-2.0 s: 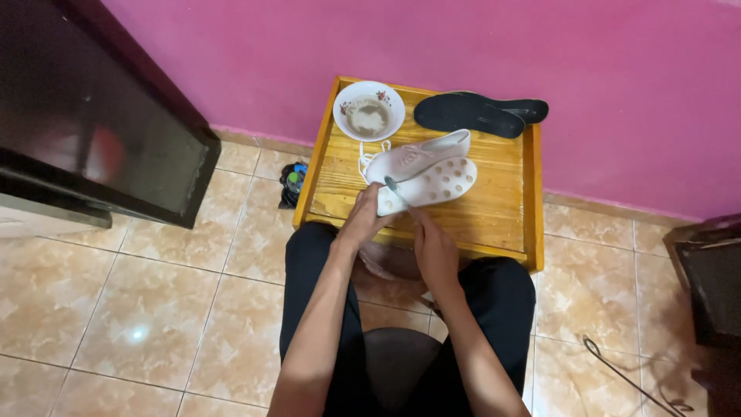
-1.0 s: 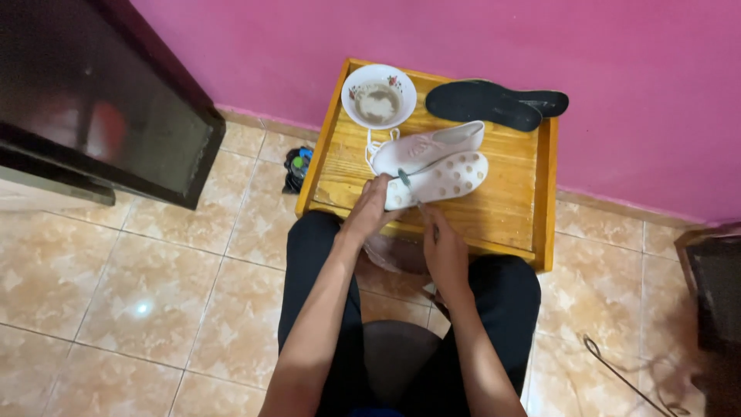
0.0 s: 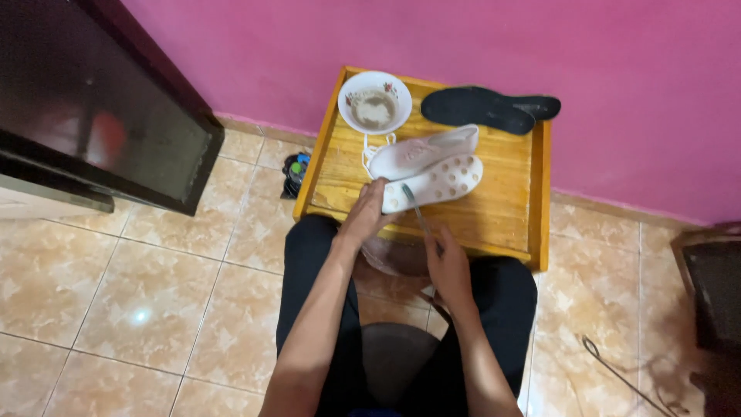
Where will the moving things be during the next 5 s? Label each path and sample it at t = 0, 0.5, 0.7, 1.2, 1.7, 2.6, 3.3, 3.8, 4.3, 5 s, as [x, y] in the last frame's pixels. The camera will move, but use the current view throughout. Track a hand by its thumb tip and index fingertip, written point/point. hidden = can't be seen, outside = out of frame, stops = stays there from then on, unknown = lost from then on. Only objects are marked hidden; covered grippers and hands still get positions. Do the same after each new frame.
green-bristled toothbrush: [420, 215] [415, 202] [424, 215] [419, 204] [421, 223] [412, 203] [413, 209] [418, 219] [422, 213] [417, 205]
right hand: [424, 232]/[435, 224] [420, 220]/[418, 205] [431, 232]/[427, 222] [425, 220]/[421, 207] [423, 241]/[423, 229] [422, 223]/[417, 210] [423, 229]/[418, 210] [426, 239]/[424, 232] [427, 227]/[426, 216] [422, 220]/[421, 208]

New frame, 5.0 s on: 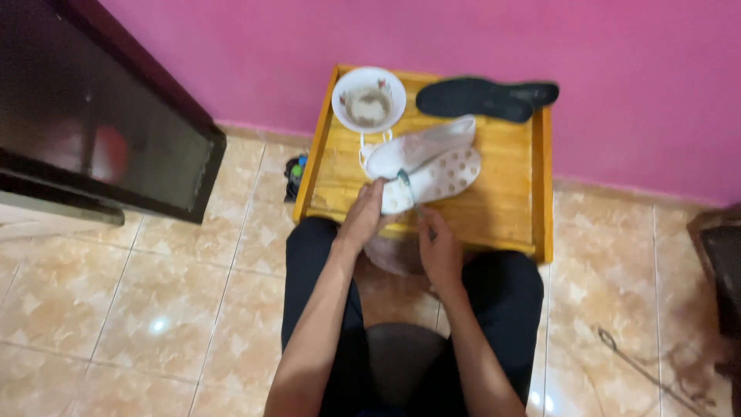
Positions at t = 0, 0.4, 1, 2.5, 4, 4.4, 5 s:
green-bristled toothbrush: [416, 203] [414, 203] [459, 229] [384, 118] [422, 216] [417, 214] [419, 224]
white shoe with dotted sole: [432, 181] [431, 181] [435, 198] [438, 197] [431, 182] stops
left hand: [397, 218]/[390, 185] [397, 218]/[389, 190] [400, 232]/[407, 191] [403, 226]/[397, 188] [405, 212]/[395, 178] stops
right hand: [421, 218]/[420, 206] [420, 222]/[417, 207] [469, 254]/[455, 246] [393, 123]/[393, 123] [431, 236]/[426, 226] [426, 242]/[422, 228] [428, 246]/[425, 235]

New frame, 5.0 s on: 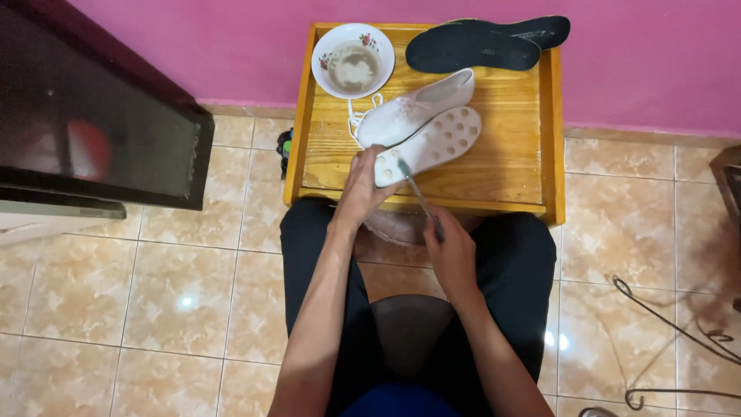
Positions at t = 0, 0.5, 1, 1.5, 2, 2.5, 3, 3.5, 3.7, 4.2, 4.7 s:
green-bristled toothbrush: [419, 196] [415, 198] [405, 187] [416, 200] [414, 195] [414, 189] [420, 202] [419, 186] [421, 196] [415, 182] [419, 195]
right hand: [431, 219]/[426, 207] [431, 226]/[423, 209] [420, 209]/[414, 196] [430, 223]/[421, 211] [428, 217]/[421, 204] [426, 208]/[419, 196] [434, 224]/[426, 212] [427, 200]/[422, 193] [431, 217]/[427, 208] [426, 197]/[419, 187] [429, 211]/[425, 201]

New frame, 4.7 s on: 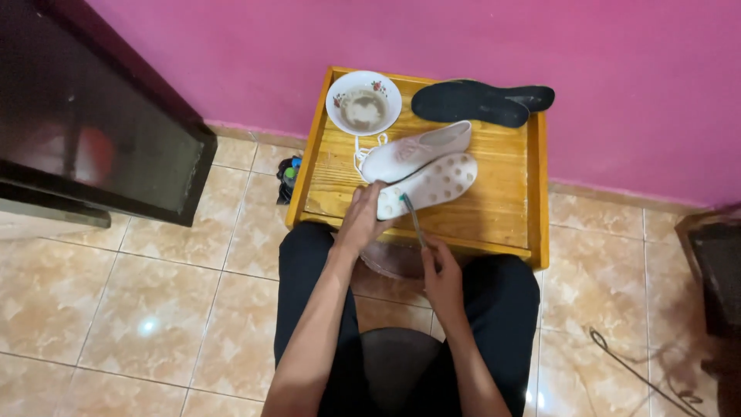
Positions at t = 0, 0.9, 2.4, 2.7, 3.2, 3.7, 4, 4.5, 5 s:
green-bristled toothbrush: [417, 225] [414, 209] [416, 226] [417, 226] [420, 223] [419, 217] [421, 219] [417, 207] [410, 202]
right hand: [425, 241]/[422, 231] [419, 227]/[418, 215] [426, 246]/[423, 230] [427, 248]/[424, 232] [426, 246]/[423, 235] [427, 237]/[421, 224] [428, 240]/[426, 230] [424, 221]/[422, 207] [418, 220]/[415, 204]

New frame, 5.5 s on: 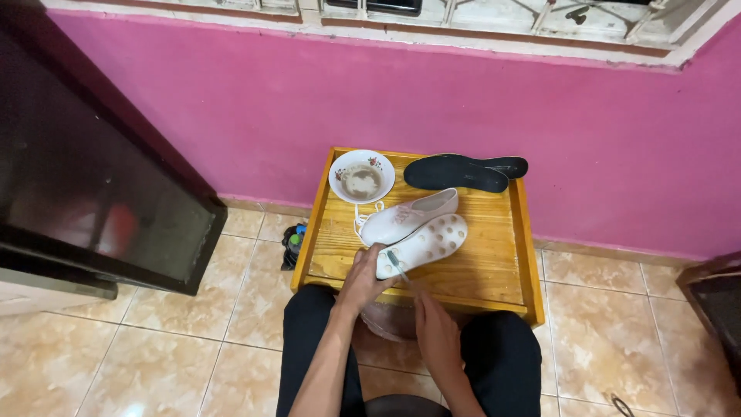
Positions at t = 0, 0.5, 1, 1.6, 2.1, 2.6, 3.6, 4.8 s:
right hand: [418, 305]/[416, 292] [417, 301]/[414, 281] [409, 289]/[407, 268] [416, 307]/[413, 287] [413, 287]/[405, 270] [419, 306]/[413, 290] [420, 289]/[418, 280] [422, 300]/[417, 295]

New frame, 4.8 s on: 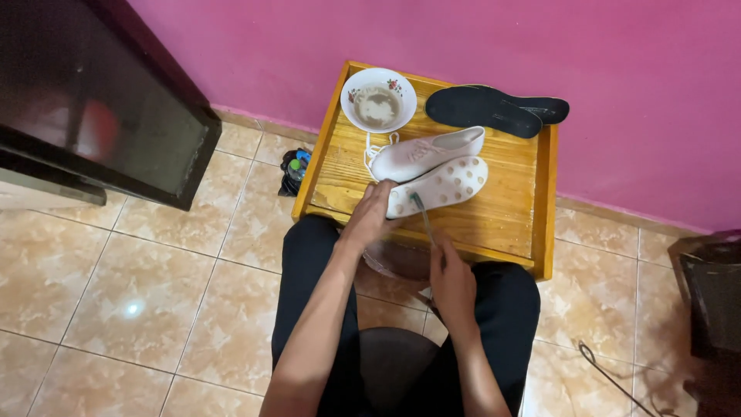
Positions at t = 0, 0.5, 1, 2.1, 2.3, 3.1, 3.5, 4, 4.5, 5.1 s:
green-bristled toothbrush: [427, 226] [426, 230] [425, 224] [423, 222] [422, 223] [417, 233] [415, 228] [417, 206] [426, 220] [417, 224]
right hand: [433, 246]/[428, 240] [433, 255]/[428, 240] [428, 236]/[429, 223] [427, 245]/[425, 234] [426, 248]/[423, 236] [426, 256]/[419, 237] [421, 246]/[418, 229] [422, 227]/[421, 208] [431, 235]/[429, 220] [423, 239]/[422, 220]

